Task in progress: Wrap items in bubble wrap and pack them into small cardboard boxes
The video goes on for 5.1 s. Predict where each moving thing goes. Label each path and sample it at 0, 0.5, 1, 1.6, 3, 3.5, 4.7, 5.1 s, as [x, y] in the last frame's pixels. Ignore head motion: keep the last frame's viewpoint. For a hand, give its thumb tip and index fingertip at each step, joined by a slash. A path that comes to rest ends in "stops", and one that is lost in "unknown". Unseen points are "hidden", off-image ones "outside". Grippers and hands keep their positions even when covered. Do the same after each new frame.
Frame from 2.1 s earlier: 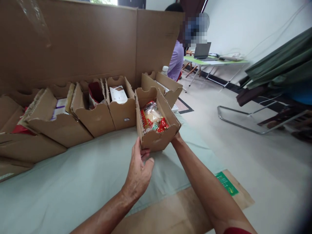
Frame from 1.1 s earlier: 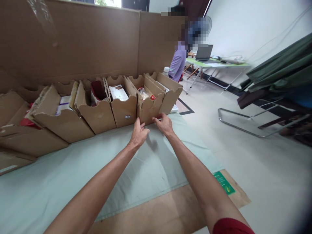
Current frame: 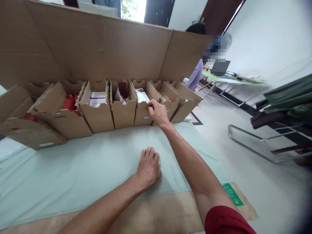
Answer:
small cardboard box with white carton: [143, 105] [170, 157] [166, 160] [117, 128] [114, 127] stops
long bubble wrap sheet: hidden hidden hidden hidden outside outside [122, 172] [117, 173]
left hand: [157, 166]/[160, 156] [125, 170]/[119, 148] [127, 187]/[125, 164] [102, 147]/[94, 134] [99, 187]/[95, 164] [81, 191]/[87, 178] [86, 172]/[86, 169] [76, 179]/[72, 179]
right hand: [149, 108]/[146, 104] [213, 190]/[207, 183] [184, 184]/[182, 181] [136, 140]/[138, 131] outside [3, 147]/outside [153, 162]/[152, 163] [158, 164]/[158, 167]

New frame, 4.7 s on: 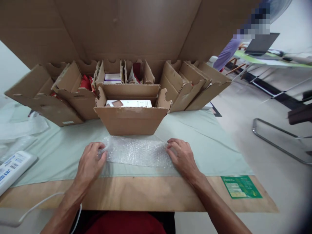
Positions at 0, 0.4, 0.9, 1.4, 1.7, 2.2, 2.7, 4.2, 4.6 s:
long bubble wrap sheet: [136, 153] [132, 153] [134, 168] [124, 168] [124, 168] [127, 166] [128, 158] [127, 159] [129, 162]
left hand: [105, 150]/[104, 147] [97, 154]/[94, 153] [83, 160]/[78, 165] [90, 150]/[85, 159] [93, 147]/[89, 156] [89, 143]/[85, 151] [121, 160]/[121, 145] [107, 204]/[114, 176] [87, 184]/[94, 177]
right hand: [168, 147]/[166, 148] [173, 149]/[173, 152] [172, 149]/[175, 152] [145, 168]/[142, 160] [132, 167]/[135, 152] [171, 142]/[171, 146] [150, 153]/[145, 143] [181, 183]/[170, 174] [183, 174]/[178, 176]

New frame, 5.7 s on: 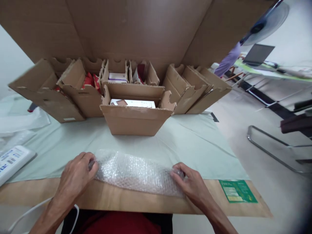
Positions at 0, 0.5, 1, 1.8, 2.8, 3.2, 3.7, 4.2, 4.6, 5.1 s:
long bubble wrap sheet: [136, 174] [112, 177] [95, 158] [95, 154] [93, 159] [93, 151] [97, 168] [139, 161] [173, 81] [160, 102]
left hand: [93, 161]/[93, 163] [94, 131]/[92, 120] [92, 196]/[95, 164] [95, 182]/[95, 174] [86, 177]/[89, 171] [82, 161]/[79, 152] [96, 167]/[99, 156] [118, 143]/[116, 124] [124, 118]/[125, 101] [123, 118]/[122, 101]
right hand: [172, 170]/[173, 173] [138, 202]/[134, 173] [119, 175]/[109, 170] [116, 172]/[110, 171] [105, 170]/[101, 163] [105, 159]/[99, 156] [106, 169]/[109, 156] [142, 159]/[143, 156] [178, 82]/[184, 78] [161, 98]/[167, 101]

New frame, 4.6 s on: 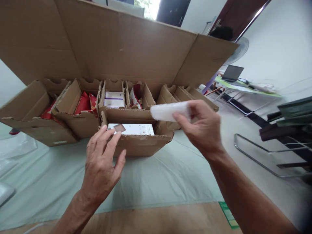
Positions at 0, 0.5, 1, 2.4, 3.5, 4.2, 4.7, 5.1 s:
small cardboard box with white carton: [136, 133] [136, 133] [138, 135] [125, 138] [171, 158] [179, 136] [172, 134] [170, 130]
long bubble wrap sheet: [170, 112] [157, 126] [156, 130] [164, 146] [201, 163] hidden hidden hidden
left hand: [122, 148]/[123, 132] [121, 148]/[120, 131] [118, 148]/[122, 134] [92, 192]/[73, 155] [143, 168]/[141, 152] [134, 220]/[143, 200] [134, 228]/[144, 211] [134, 229]/[145, 214]
right hand: [175, 114]/[179, 110] [158, 123]/[163, 124] [157, 130]/[157, 137] [157, 167]/[161, 140] [195, 188]/[204, 148] [179, 160]/[214, 150] [168, 152]/[203, 146] [163, 145]/[199, 141]

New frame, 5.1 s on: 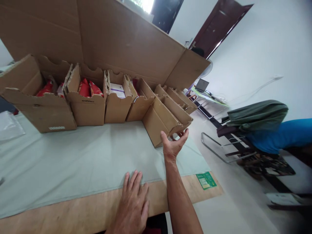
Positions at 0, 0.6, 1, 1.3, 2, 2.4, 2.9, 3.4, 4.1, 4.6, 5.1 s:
small cardboard box with white carton: [166, 120] [160, 112] [157, 107] [156, 105] [155, 97] stops
small cardboard box with dark red pouch: [139, 99] [139, 99] [139, 99] [139, 99] [140, 109] [170, 151] [158, 141] [139, 127] stops
squarish bubble wrap sheet: [11, 127] [11, 127] [11, 127] [11, 127] [11, 127] [11, 127] [11, 127] [11, 127] [11, 127] outside hidden
left hand: [140, 199]/[149, 185] [141, 197]/[150, 187] [140, 196]/[150, 187] [140, 196]/[149, 187] [138, 194]/[146, 184] [134, 183]/[127, 164] [134, 164]/[121, 146] [122, 153]/[103, 135] [111, 187]/[111, 164] [114, 185]/[114, 168] [96, 182]/[86, 163]
right hand: [162, 131]/[188, 126] [149, 132]/[164, 124] [148, 127]/[154, 115] [149, 127]/[153, 116] [149, 119]/[145, 116] [205, 171]/[217, 154] [173, 161]/[166, 148] [154, 142]/[151, 134] [66, 160]/[54, 163] [5, 133]/[1, 133] [51, 134]/[42, 134]

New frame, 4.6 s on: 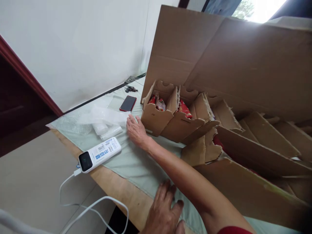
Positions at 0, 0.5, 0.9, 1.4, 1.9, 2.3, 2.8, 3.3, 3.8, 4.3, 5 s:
squarish bubble wrap sheet: [108, 117] [149, 148] hidden hidden outside outside outside hidden outside outside outside
left hand: [180, 226]/[183, 205] [168, 208]/[162, 179] [180, 218]/[160, 175] outside/[207, 216] outside/[224, 233] outside outside outside [198, 227]/[190, 204] [192, 218]/[184, 192] outside
right hand: [129, 127]/[126, 125] [181, 156]/[177, 154] outside outside outside outside outside outside outside outside outside

